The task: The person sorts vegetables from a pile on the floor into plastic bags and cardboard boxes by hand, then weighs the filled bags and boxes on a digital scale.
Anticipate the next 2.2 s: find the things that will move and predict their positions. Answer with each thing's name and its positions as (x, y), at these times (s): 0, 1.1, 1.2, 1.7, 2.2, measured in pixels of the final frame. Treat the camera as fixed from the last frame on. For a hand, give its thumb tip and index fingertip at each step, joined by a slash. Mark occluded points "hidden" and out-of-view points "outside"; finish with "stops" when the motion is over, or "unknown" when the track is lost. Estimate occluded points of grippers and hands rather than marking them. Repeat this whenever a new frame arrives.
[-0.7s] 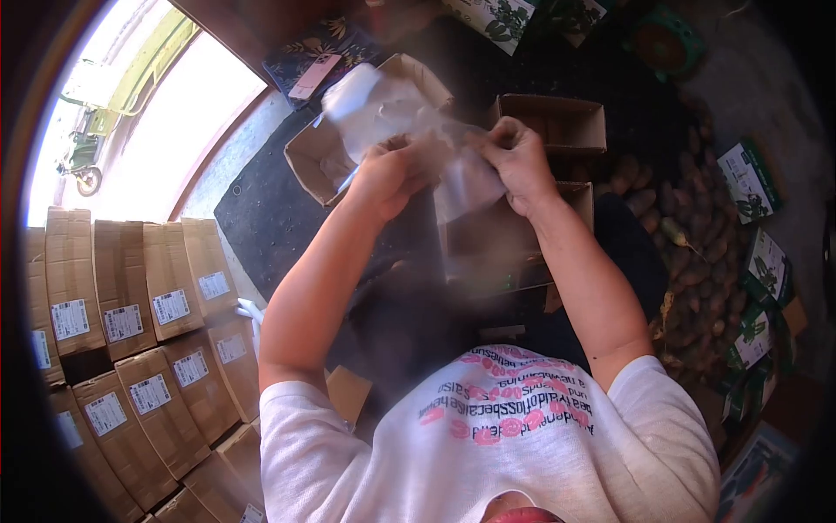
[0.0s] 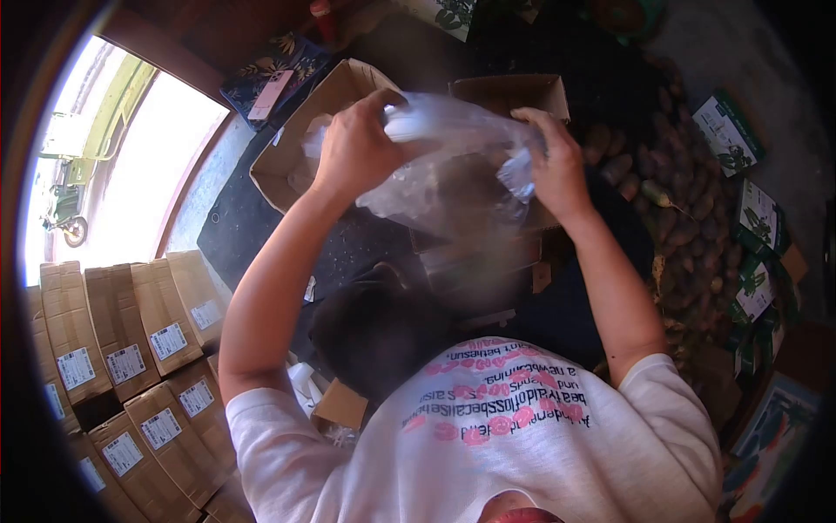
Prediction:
clear plastic bag: (447, 160) (509, 194) (504, 198) (502, 208) (489, 200)
left hand: (424, 139)/(401, 113) (392, 184)/(409, 151) (375, 181)/(374, 148) (387, 200)/(400, 182) (402, 181)/(404, 187)
right hand: (535, 146)/(522, 113) (615, 196)/(608, 179) (617, 202)/(612, 186) (604, 185)/(592, 177) (578, 164)/(568, 165)

